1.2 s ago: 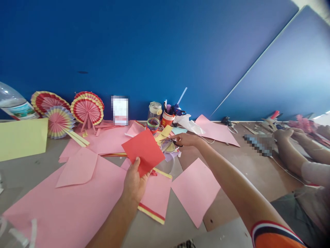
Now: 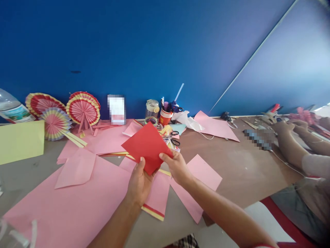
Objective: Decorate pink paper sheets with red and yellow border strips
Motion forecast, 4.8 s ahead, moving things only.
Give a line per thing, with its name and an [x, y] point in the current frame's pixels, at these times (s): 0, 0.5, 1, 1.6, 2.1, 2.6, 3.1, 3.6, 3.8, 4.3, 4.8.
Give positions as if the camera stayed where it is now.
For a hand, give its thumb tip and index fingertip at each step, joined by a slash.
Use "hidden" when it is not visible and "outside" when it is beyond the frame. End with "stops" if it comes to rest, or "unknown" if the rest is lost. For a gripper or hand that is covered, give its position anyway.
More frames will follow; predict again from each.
red paper sheet: [147, 147] [188, 138] [185, 148] [172, 181] [172, 183] [173, 181] [177, 185] [163, 186] [169, 196] [169, 183] [169, 183]
pink sheet with red and yellow borders: [152, 191] [148, 185] [153, 182] [144, 178] [143, 175] [144, 166] stops
left hand: [144, 155]/[148, 152] [147, 173]/[152, 173] [158, 198]/[164, 186] [149, 187]/[157, 181] [144, 183]/[154, 173] [144, 182]/[155, 172] [146, 177]/[150, 167] [156, 178]/[157, 178] [161, 182]/[164, 180] [151, 182]/[155, 173] [151, 184]/[156, 176]
right hand: [160, 153]/[158, 152] [189, 144]/[191, 141] [191, 145]/[187, 138] [179, 171]/[177, 159] [180, 172]/[178, 158] [181, 171]/[179, 159] [185, 168]/[183, 161] [182, 193]/[180, 176] [187, 177]/[183, 167] [177, 168]/[174, 156] [178, 168]/[175, 157]

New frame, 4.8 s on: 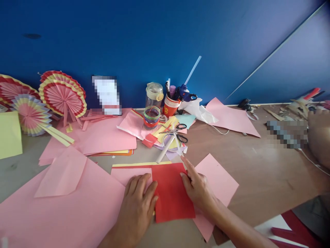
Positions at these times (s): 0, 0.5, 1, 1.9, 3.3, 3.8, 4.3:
left hand: [151, 193]/[156, 183] [154, 193]/[159, 180] [156, 194]/[159, 179] [156, 195]/[159, 179] stops
right hand: [184, 173]/[181, 158] [186, 174]/[182, 160] [185, 173]/[181, 161] [184, 173]/[181, 161] [185, 173]/[181, 162] [187, 172]/[185, 159] [161, 177]/[154, 170]

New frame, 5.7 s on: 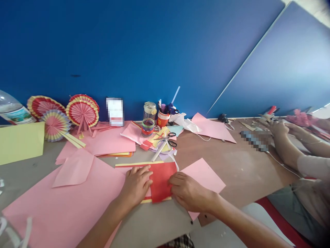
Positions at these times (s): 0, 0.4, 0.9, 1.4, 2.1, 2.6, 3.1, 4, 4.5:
red paper sheet: [163, 182] [164, 160] [162, 159] [160, 162] [157, 157] stops
pink sheet with red and yellow borders: [143, 183] [146, 183] [144, 189] [141, 192] [141, 193] [142, 199] stops
left hand: [149, 178]/[153, 174] [144, 172]/[153, 161] [147, 169]/[144, 173] [144, 169]/[143, 173] [139, 183]/[141, 179] [139, 188]/[142, 182] stops
right hand: [174, 194]/[174, 198] [171, 148]/[168, 153] [177, 143]/[176, 133] [156, 190]/[150, 187] [152, 194]/[150, 179] [149, 197]/[149, 178] [148, 197]/[148, 179] [144, 197]/[145, 178] [143, 196]/[145, 177]

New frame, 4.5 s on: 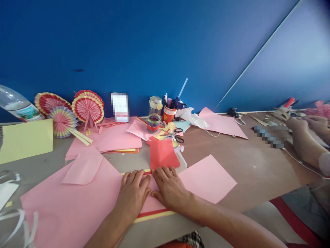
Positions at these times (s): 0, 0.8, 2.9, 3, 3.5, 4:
red paper sheet: [163, 154] [164, 155] [168, 172] [171, 181] [173, 201] [173, 199]
pink sheet with red and yellow borders: [148, 194] [151, 194] [148, 200] [149, 200] [146, 203] [147, 204]
thin white paper strip: [183, 159] [183, 159] [186, 156] [183, 152] [169, 145] hidden
left hand: [146, 184]/[150, 177] [149, 183]/[152, 174] [147, 177]/[153, 179] [147, 178]/[153, 182] [150, 182]/[155, 185] [152, 184]/[159, 183]
right hand: [151, 192]/[152, 174] [167, 186]/[166, 170] [194, 160]/[187, 158] [200, 156]/[193, 153] [167, 147]/[168, 143] [171, 159]/[170, 156]

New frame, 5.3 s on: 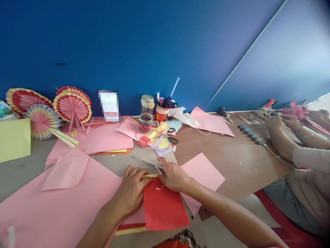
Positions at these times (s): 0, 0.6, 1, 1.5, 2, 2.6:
red paper sheet: [164, 205] [164, 204] [164, 203] [165, 204] [163, 198] [163, 206]
slim white craft knife: [154, 164] [154, 164] [163, 152] [176, 154] [199, 148] [187, 159]
left hand: [144, 185]/[153, 182] [144, 185]/[153, 182] [143, 185]/[153, 182] [146, 185]/[153, 184] [146, 179]/[151, 183] [139, 180]/[150, 175]
right hand: [160, 176]/[158, 161] [163, 174]/[162, 158] [175, 162]/[169, 151] [188, 160]/[184, 163] [203, 160]/[197, 159] [188, 171]/[184, 169]

